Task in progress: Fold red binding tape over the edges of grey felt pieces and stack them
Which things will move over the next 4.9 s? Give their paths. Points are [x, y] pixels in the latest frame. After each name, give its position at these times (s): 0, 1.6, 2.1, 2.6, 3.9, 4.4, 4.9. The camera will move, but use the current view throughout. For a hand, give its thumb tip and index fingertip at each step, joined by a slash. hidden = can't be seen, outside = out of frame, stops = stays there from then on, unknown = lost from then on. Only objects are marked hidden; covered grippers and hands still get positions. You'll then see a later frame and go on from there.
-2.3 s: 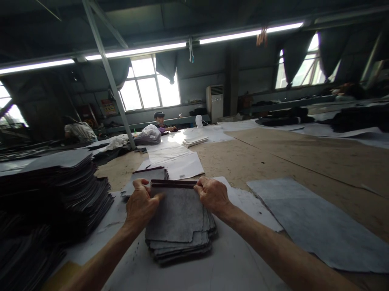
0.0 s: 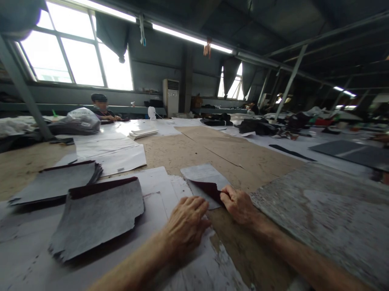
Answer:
grey felt piece with red edge: [205, 181] outside outside outside outside outside outside
left hand: [207, 218]/[209, 208] [149, 273]/[154, 254] [145, 282]/[156, 269] [157, 269]/[163, 260] [154, 270]/[169, 264] [122, 284]/[143, 270] [125, 289]/[145, 273]

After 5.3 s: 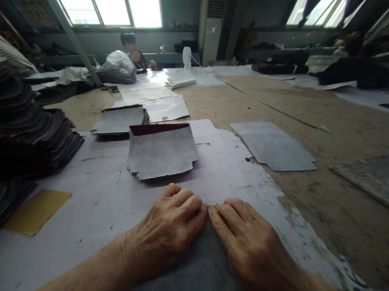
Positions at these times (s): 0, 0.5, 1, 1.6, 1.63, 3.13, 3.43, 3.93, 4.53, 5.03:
grey felt piece with red edge: [202, 257] [182, 256] [164, 253] [160, 250] [160, 249] [158, 263] [164, 265] [169, 260] [162, 154] [170, 151]
left hand: [203, 218]/[207, 218] [166, 214]/[184, 216] [164, 214]/[179, 217] [146, 222]/[159, 227] [146, 224]/[158, 229] [137, 265]/[157, 250] [129, 258]/[146, 225] unknown
right hand: [228, 221]/[207, 216] [223, 221]/[201, 206] [192, 220]/[181, 213] [188, 224]/[170, 207] [187, 222]/[169, 207] [181, 203]/[170, 204] [191, 216]/[187, 220] [207, 214]/[211, 232] [187, 122]/[191, 126] [182, 122]/[183, 123]

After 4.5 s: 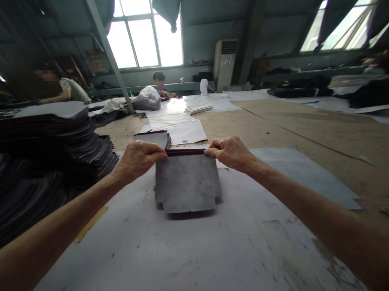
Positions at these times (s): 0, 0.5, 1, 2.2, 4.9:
grey felt piece with red edge: [187, 181] [189, 177] [183, 174] stops
grey felt piece with red edge: [304, 174] [304, 174] [304, 174] [308, 188] [212, 286]
left hand: [165, 155]/[166, 155] [187, 166]/[186, 152] [197, 184]/[202, 163] [279, 204]/[275, 195] [222, 233]/[234, 234]
right hand: [207, 150]/[210, 153] [201, 148]/[202, 149] [285, 194]/[285, 182] [320, 238]/[303, 220] outside/[231, 286]

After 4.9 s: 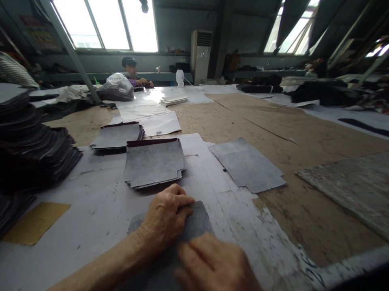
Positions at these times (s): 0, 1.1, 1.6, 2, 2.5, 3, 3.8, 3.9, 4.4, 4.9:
grey felt piece with red edge: [176, 247] [187, 245] [185, 244] [180, 245] [171, 248] [156, 249] [141, 252] [141, 253] [137, 254] [132, 248]
left hand: [189, 207]/[197, 206] [195, 217]/[200, 212] [175, 212]/[191, 207] [170, 218]/[185, 213] [173, 220]/[183, 218] [146, 216]/[163, 214] [146, 223]/[161, 222] [146, 221]/[160, 220] [134, 218]/[145, 225] [131, 220]/[139, 226]
right hand: [199, 249]/[188, 241] [222, 210]/[204, 200] [216, 215]/[201, 207] [214, 215]/[195, 210] [201, 206]/[188, 206] [196, 215]/[181, 210] [173, 219]/[163, 214] [174, 221]/[163, 215] [170, 226]/[163, 221] [158, 225]/[147, 221]

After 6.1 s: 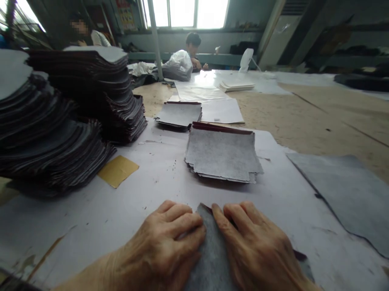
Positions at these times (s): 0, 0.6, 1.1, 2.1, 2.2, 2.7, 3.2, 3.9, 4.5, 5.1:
grey felt piece with red edge: [216, 255] [216, 256] [220, 255] [188, 233] [185, 225] [197, 215] [211, 201] [207, 159] [202, 151] [202, 151]
grey felt piece with red backing: [346, 198] [346, 198] [346, 198] [346, 198] [346, 198] [346, 198] [346, 198] [346, 198] [346, 198] [344, 190]
left hand: [197, 246]/[204, 248] [195, 247]/[208, 236] [195, 246]/[212, 242] [194, 232]/[215, 220] [194, 232]/[209, 232] unknown
right hand: [230, 229]/[212, 209] [229, 224]/[203, 202] [237, 215]/[222, 212] [225, 231]/[222, 238] [219, 232]/[215, 236] [255, 240]/[258, 252] [334, 215]/[340, 226] [253, 132]/[253, 133] [348, 225]/[352, 210] outside/[377, 224]

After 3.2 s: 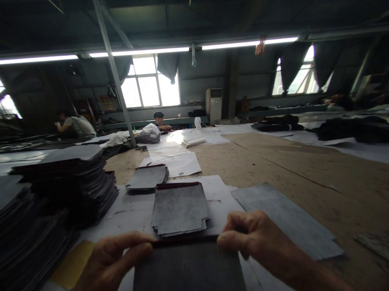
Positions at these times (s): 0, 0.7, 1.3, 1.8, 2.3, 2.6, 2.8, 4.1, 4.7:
grey felt piece with red edge: [187, 265] [181, 212] [175, 204] stops
grey felt piece with red backing: [284, 218] [284, 218] [284, 218] [267, 210] [263, 209] [309, 200] outside outside outside
left hand: [148, 249]/[153, 247] [169, 187]/[170, 178] [188, 204]/[190, 187] [279, 276]/[287, 258] [255, 232]/[254, 225] [259, 228]/[254, 217] [260, 227]/[255, 217] [221, 276]/[233, 277] [219, 273]/[241, 278]
right hand: [221, 238]/[229, 244] [199, 182]/[200, 183] [270, 242]/[269, 227] [296, 237]/[284, 233] [275, 235]/[274, 229] [340, 189]/[348, 194] outside outside outside/[244, 280]

